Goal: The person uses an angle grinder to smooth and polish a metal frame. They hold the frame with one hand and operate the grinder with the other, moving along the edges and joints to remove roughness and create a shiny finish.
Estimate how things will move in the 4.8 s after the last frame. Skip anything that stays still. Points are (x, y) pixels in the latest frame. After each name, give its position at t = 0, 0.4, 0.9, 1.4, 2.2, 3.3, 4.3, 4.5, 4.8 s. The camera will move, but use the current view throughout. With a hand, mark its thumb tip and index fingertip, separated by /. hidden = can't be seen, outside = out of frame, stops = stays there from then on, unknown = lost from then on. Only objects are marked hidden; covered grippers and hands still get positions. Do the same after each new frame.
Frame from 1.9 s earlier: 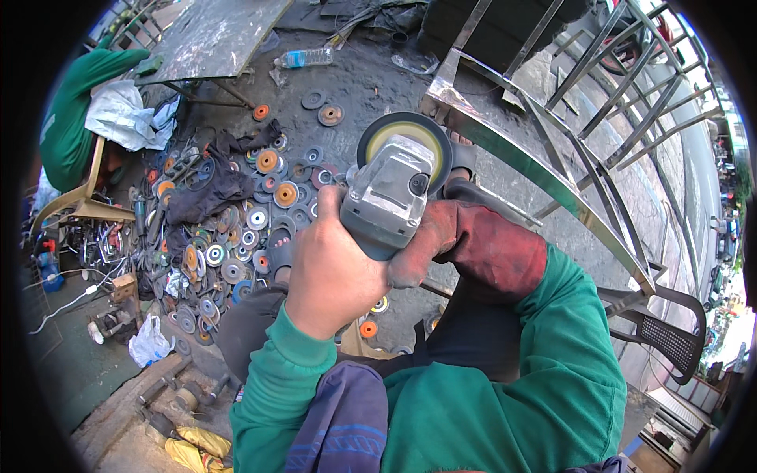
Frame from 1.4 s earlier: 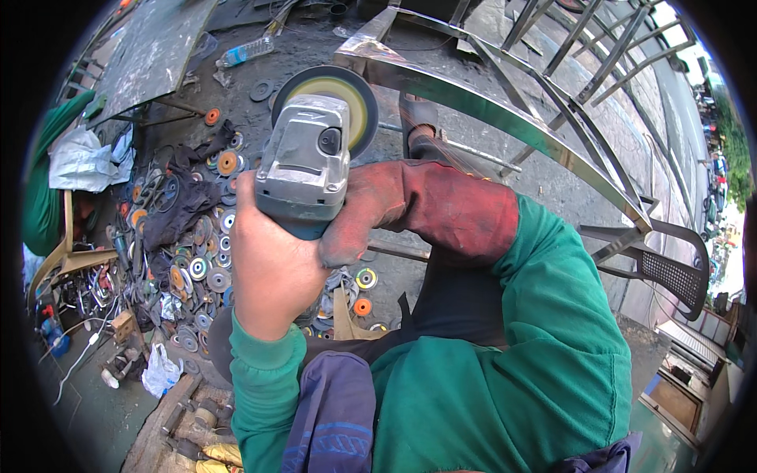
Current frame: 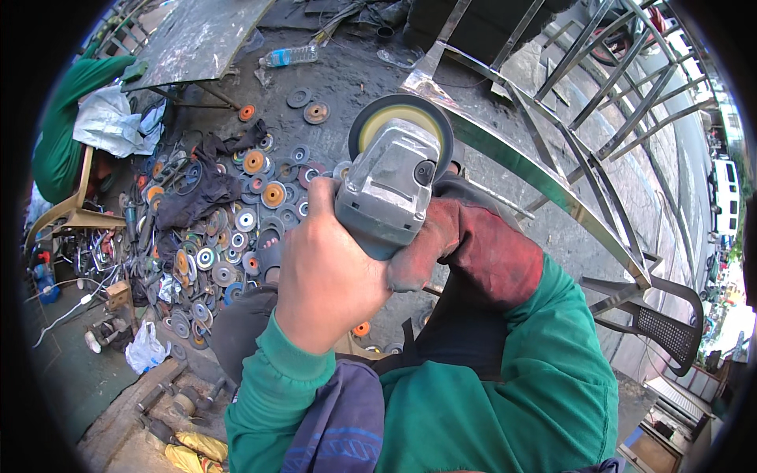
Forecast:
gray angle grinder with yellow disc: (393, 177) (389, 188) (391, 187) (392, 185) (395, 185) (391, 179) (380, 182) (381, 170) (379, 184)
left hand: (430, 252)/(348, 200) (432, 250)/(346, 202) (441, 246)/(344, 205) (440, 246)/(341, 204) (442, 252)/(347, 204) (436, 251)/(340, 203) (424, 248)/(331, 202) stops
right hand: (407, 294)/(326, 234) (401, 291)/(320, 232) (402, 287)/(331, 235) (403, 289)/(328, 234) (396, 288)/(321, 236) (386, 289)/(321, 236) stops

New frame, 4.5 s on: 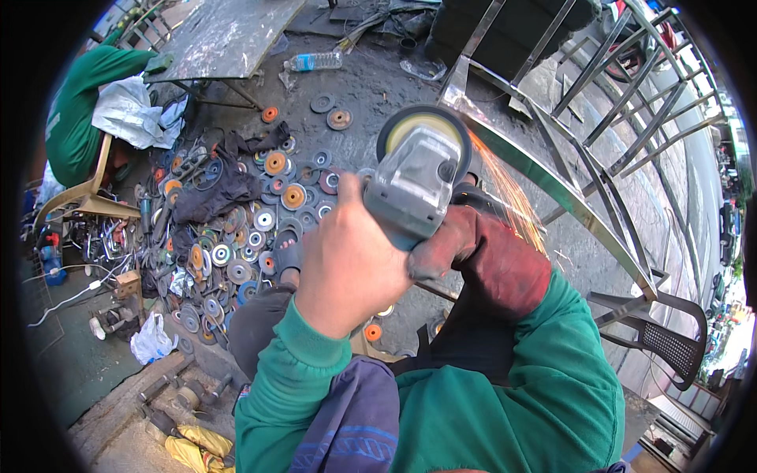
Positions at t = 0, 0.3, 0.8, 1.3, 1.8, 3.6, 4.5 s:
gray angle grinder with yellow disc: (416, 176) (414, 189) (419, 188) (415, 193) (412, 191) (422, 171) (389, 193)
left hand: (460, 249)/(367, 202) (459, 251)/(366, 201) (461, 252)/(372, 196) (456, 256)/(372, 204) (454, 257)/(368, 202) (465, 249)/(373, 193) (428, 259)/(350, 203)
right hand: (410, 285)/(351, 242) (416, 283)/(351, 234) (412, 278)/(357, 238) (414, 288)/(351, 237) (408, 282)/(352, 231) (416, 281)/(356, 227) (385, 283)/(330, 234)

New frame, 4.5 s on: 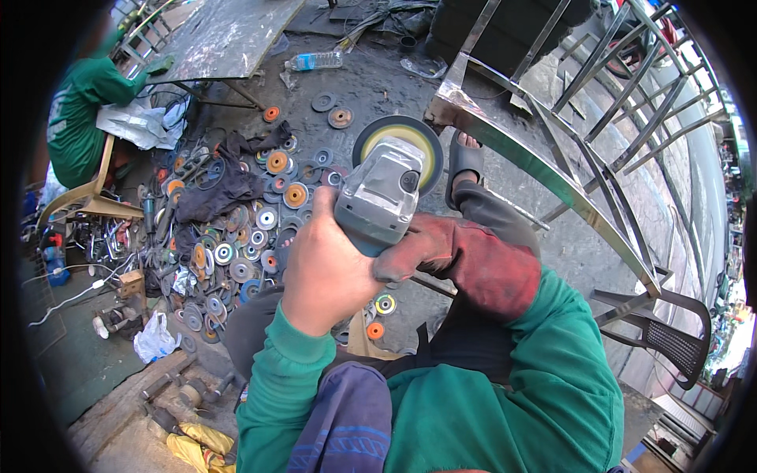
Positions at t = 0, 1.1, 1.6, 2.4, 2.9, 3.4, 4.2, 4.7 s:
gray angle grinder with yellow disc: (386, 188) (401, 185) (398, 184) (403, 169) (400, 164) (404, 167) (397, 186) (390, 184)
left hand: (425, 254)/(348, 198) (441, 258)/(361, 193) (433, 254)/(361, 195) (446, 246)/(360, 191) (456, 241)/(367, 187) (446, 248)/(361, 191) (440, 257)/(361, 199) (433, 255)/(355, 199)
right hand: (382, 278)/(328, 230) (398, 287)/(339, 226) (392, 283)/(341, 231) (393, 272)/(345, 221) (392, 265)/(350, 219) (394, 276)/(339, 221) (394, 280)/(340, 232) (388, 281)/(335, 230)

